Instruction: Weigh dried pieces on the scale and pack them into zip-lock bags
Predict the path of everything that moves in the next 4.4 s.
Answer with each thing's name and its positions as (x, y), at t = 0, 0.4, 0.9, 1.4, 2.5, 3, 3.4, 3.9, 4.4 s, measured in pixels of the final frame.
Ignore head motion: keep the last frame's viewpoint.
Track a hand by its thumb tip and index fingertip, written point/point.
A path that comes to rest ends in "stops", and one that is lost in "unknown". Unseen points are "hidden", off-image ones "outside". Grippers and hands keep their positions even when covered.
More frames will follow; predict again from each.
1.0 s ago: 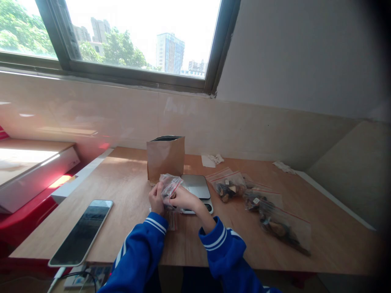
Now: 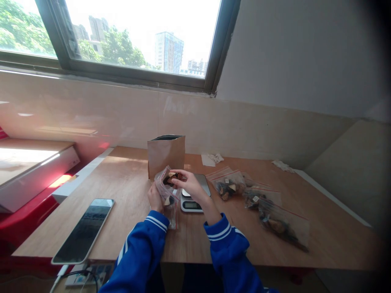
clear zip-lock bag with red seal: (167, 186) (168, 186) (167, 186) (168, 186) hidden (170, 178) (173, 184) (174, 187) (184, 178)
long dark brown dried piece: (176, 177) (178, 131) (166, 135) (167, 138) hidden hidden hidden hidden hidden
pale tan dried piece: hidden hidden hidden hidden hidden (171, 194) (169, 198) (170, 193) (181, 183)
right hand: (171, 181)/(170, 172) (179, 132)/(180, 125) (166, 138)/(161, 131) (166, 141)/(162, 137) (171, 144)/(163, 139) (186, 165)/(180, 165) unknown

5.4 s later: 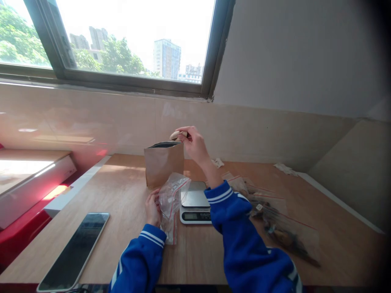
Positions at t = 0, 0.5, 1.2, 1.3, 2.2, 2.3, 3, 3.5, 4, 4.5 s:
clear zip-lock bag with red seal: (172, 194) (171, 191) (186, 197) (195, 201) (184, 227) (182, 228) (171, 217) (171, 223) stops
clear zip-lock bag with red seal: (238, 186) (238, 186) (238, 186) (238, 186) (238, 186) (238, 186) (238, 186) (233, 191) (236, 197) (229, 204)
left hand: (159, 195)/(160, 190) (158, 194)/(160, 190) (163, 195)/(166, 187) (165, 195)/(170, 189) (160, 193)/(159, 196) (159, 193)/(157, 196) (156, 204)/(152, 203) (154, 207)/(151, 203) (157, 211)/(150, 201) (200, 208)/(199, 207)
right hand: (179, 137)/(176, 135) (168, 146)/(164, 144) (199, 188)/(200, 190) (204, 187)/(203, 190) (180, 215)/(178, 218) (179, 215)/(177, 218) (181, 207)/(177, 213) (220, 197)/(222, 191) (236, 206)/(233, 204) (231, 211)/(224, 200)

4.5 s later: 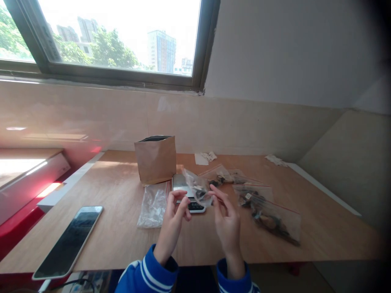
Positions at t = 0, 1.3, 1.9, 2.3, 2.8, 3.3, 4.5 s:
clear zip-lock bag with red seal: (198, 188) (197, 206) (189, 215) (175, 212) (168, 203) (160, 196) (157, 200)
left hand: (186, 198)/(186, 197) (174, 202)/(171, 216) (177, 204)/(189, 201) (158, 197)/(166, 190) (157, 188)/(166, 187) (156, 187)/(162, 186) unknown
right hand: (216, 199)/(211, 190) (221, 202)/(222, 216) (207, 203)/(200, 214) (197, 201)/(190, 199) (172, 198)/(170, 181) (158, 198)/(157, 185) (156, 209)/(152, 194)

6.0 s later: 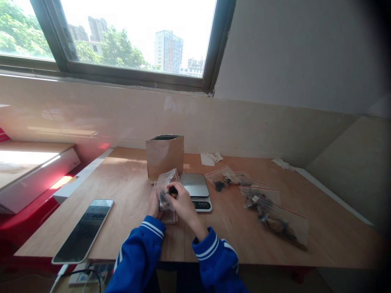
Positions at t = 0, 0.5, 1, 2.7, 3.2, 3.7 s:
black dried piece with pale tip: (172, 190) (188, 159) (172, 133) hidden hidden hidden
right hand: (168, 194)/(166, 190) (180, 158)/(182, 156) (167, 133)/(167, 133) (167, 205)/(166, 207) (162, 204)/(160, 196) (164, 201)/(163, 199)

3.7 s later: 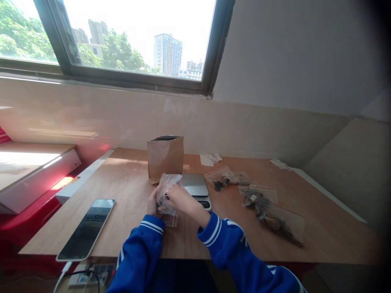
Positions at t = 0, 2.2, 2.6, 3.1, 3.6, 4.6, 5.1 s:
thin dark dried piece: hidden hidden hidden hidden (171, 189) (172, 137) hidden
right hand: (165, 200)/(164, 198) (166, 157)/(161, 152) (169, 193)/(165, 190) unknown

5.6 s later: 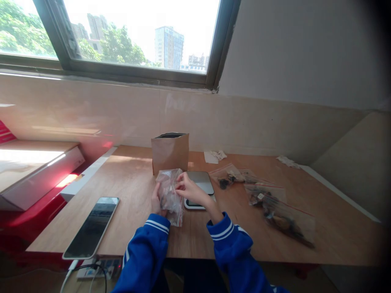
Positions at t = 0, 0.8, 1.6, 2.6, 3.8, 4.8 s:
small brown dried piece: hidden (169, 198) (183, 147) hidden hidden hidden
right hand: (176, 191)/(177, 183) (170, 204)/(166, 204) (184, 148)/(189, 150) (172, 139)/(171, 142) (185, 215)/(184, 204) (227, 188)/(226, 182)

